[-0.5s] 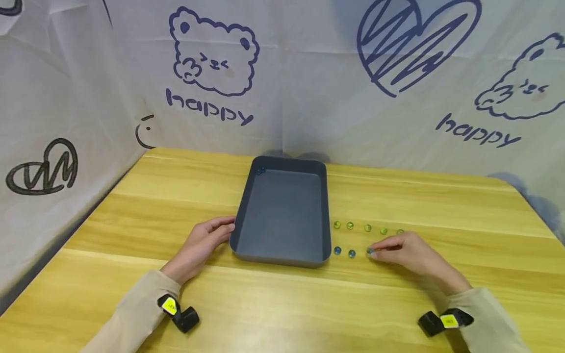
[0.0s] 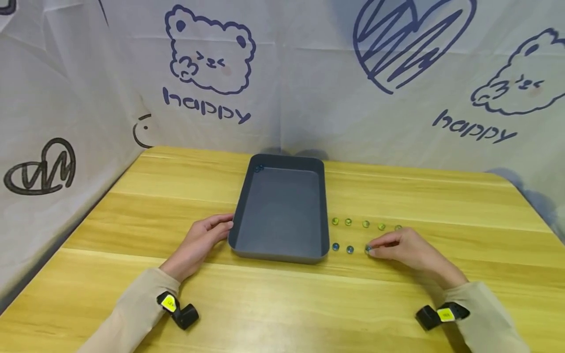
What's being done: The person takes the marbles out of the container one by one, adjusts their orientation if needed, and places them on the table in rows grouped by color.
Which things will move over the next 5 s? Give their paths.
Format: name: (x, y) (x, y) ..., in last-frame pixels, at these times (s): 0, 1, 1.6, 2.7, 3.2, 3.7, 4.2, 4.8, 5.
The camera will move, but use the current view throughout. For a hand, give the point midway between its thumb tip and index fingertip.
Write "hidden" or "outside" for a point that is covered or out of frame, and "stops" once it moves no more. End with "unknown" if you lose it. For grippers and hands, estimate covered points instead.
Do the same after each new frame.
right hand: (361, 247) (361, 247) (356, 247) (359, 247) (359, 247) (359, 247) (362, 245) (371, 215) (356, 188)

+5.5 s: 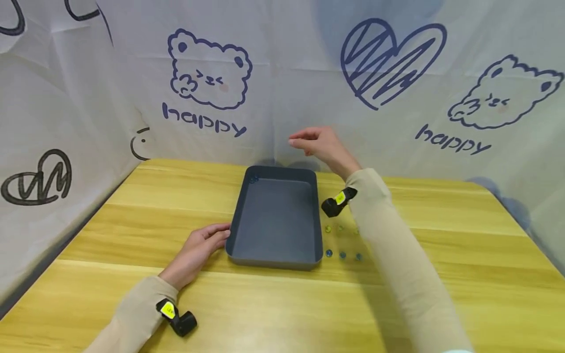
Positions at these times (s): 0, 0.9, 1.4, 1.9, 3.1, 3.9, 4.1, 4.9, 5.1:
blue glass marble: (256, 178) hidden hidden (251, 187) (268, 137) (305, 182) (320, 200) (358, 205) (364, 210)
right hand: (287, 145) (252, 177) (251, 181) (249, 184) (264, 143) (299, 186) (315, 201) (349, 208) (354, 210)

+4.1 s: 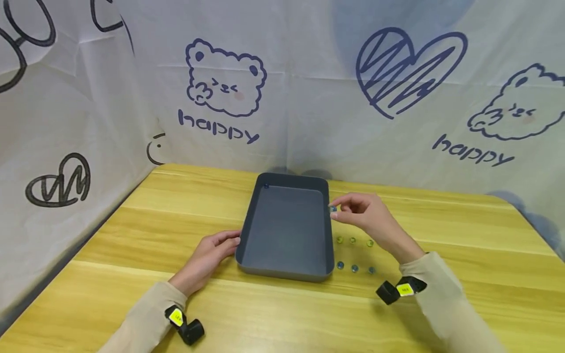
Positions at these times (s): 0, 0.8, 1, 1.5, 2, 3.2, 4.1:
blue glass marble: (333, 209) (372, 215) (379, 220) (392, 238) (392, 256) (389, 267) (389, 269)
right hand: (327, 209) (362, 217) (368, 220) (382, 237) (382, 252) (379, 264) (380, 265)

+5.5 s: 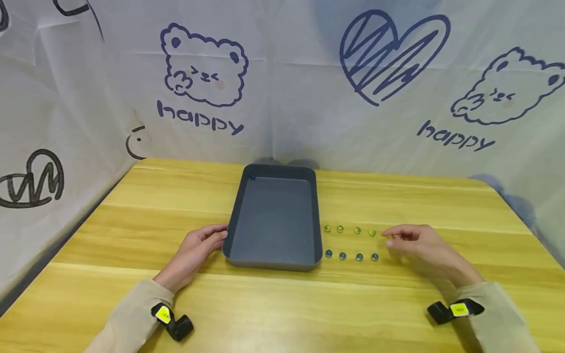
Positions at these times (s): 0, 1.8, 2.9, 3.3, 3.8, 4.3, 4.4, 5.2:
blue glass marble: (252, 177) (252, 177) (251, 182) (250, 183) (251, 168) (259, 148) (263, 150) (311, 182)
right hand: (378, 234) (277, 151) (251, 180) (250, 181) (250, 169) (260, 152) (263, 153) (308, 184)

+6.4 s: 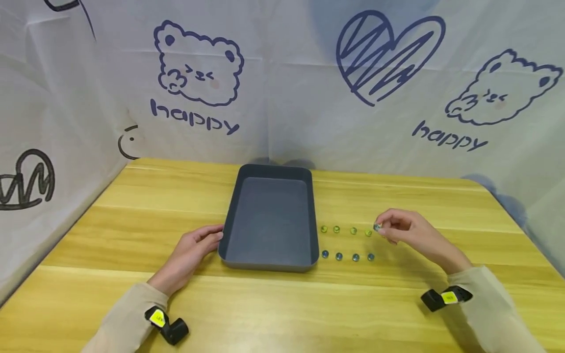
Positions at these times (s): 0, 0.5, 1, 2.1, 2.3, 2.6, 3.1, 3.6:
blue glass marble: (377, 227) (389, 238) (391, 246) (389, 254) (389, 254) (388, 256) (387, 255) hidden
right hand: (371, 226) (382, 236) (384, 244) (382, 252) stops

